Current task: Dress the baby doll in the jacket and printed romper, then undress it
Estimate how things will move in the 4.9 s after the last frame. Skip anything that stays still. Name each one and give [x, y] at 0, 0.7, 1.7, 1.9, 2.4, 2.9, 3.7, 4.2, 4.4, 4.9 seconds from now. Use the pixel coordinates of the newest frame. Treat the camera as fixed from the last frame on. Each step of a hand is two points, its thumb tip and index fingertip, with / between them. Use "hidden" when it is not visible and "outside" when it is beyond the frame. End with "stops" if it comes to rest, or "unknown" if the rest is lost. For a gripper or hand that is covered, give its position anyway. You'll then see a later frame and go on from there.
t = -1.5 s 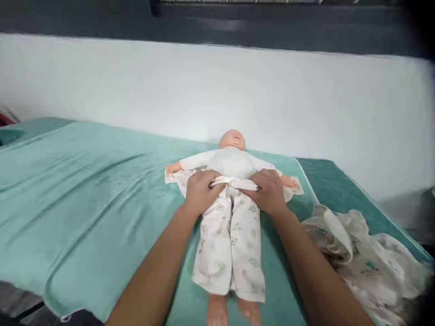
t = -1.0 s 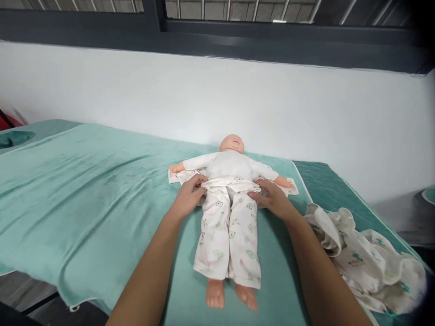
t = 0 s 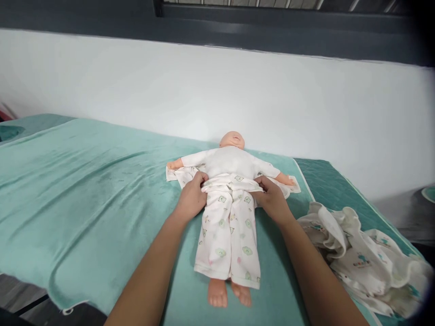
right hand: [249, 190]/[253, 190] [254, 173]/[245, 168] [251, 173]/[242, 170] [255, 170]/[246, 167] [256, 172]/[256, 178] [256, 171]/[253, 173] [254, 171]/[246, 174] [262, 177]/[250, 168] [266, 182]/[255, 168] [254, 183]/[252, 175]

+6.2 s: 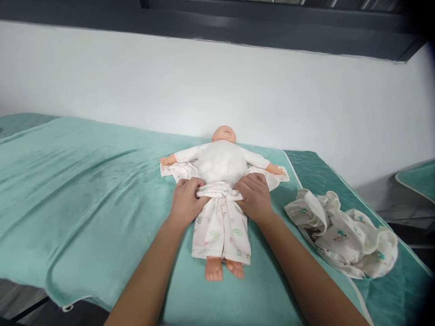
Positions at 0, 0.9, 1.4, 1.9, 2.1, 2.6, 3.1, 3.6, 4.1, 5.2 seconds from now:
green and pink printed baby pants: [221, 220] [218, 221] [220, 204] [222, 210] [221, 210] [220, 209] [219, 209] [222, 220] [219, 235] [215, 261]
left hand: [205, 193]/[203, 189] [214, 204]/[205, 186] [208, 186]/[212, 180] [207, 217]/[210, 202] [218, 251]/[209, 202] [218, 245]/[209, 198] [221, 277]/[217, 215] [208, 262]/[218, 235] outside/[216, 273] unknown
right hand: [233, 189]/[237, 195] [236, 203]/[243, 197] [247, 191]/[247, 186] [247, 220]/[243, 213] [241, 220]/[242, 204] [233, 280]/[237, 224] [232, 257]/[239, 233] [248, 262]/[245, 247] outside/[262, 320] unknown

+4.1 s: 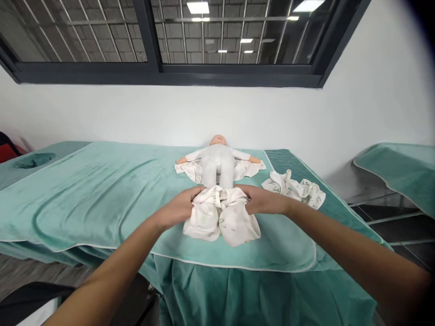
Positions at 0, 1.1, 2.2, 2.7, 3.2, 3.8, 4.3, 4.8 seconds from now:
baby doll: [218, 162] [218, 162] [218, 162] [218, 162] [217, 162] [215, 161] [195, 155] [156, 163]
green and pink printed baby pants: [221, 214] [217, 206] [224, 198] [217, 194] [218, 194] [188, 223] stops
left hand: [211, 209]/[215, 195] [183, 122]/[181, 111] [225, 146]/[211, 144] [211, 149]/[190, 146] [198, 143]/[200, 138] [200, 164]/[198, 166] [186, 150]/[191, 155] [145, 160]/[150, 166]
right hand: [241, 212]/[234, 204] [234, 161]/[250, 161] [295, 224]/[287, 190] [274, 165]/[287, 161] [204, 130]/[208, 142] [215, 143]/[227, 139] [199, 136]/[208, 138] [161, 144]/[166, 142]

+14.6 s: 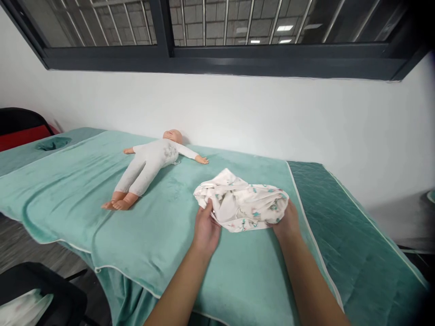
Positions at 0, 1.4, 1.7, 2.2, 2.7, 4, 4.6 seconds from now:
white baby jacket with teal print: [228, 201] [228, 211] [210, 228] [226, 184] [234, 220] [232, 207] [230, 202]
white baby pants with teal print: [262, 203] [348, 252] stops
left hand: [213, 198]/[216, 192] [231, 207]/[226, 206] [207, 197]/[198, 204] [165, 172]/[178, 164] [168, 180]/[173, 176] [217, 182]/[210, 169] [218, 174]/[213, 164]
right hand: [275, 193]/[269, 190] [292, 214]/[297, 180] [206, 214]/[206, 184] [262, 172]/[250, 179] [313, 198]/[298, 196] [236, 186]/[243, 175] [236, 180]/[244, 169]

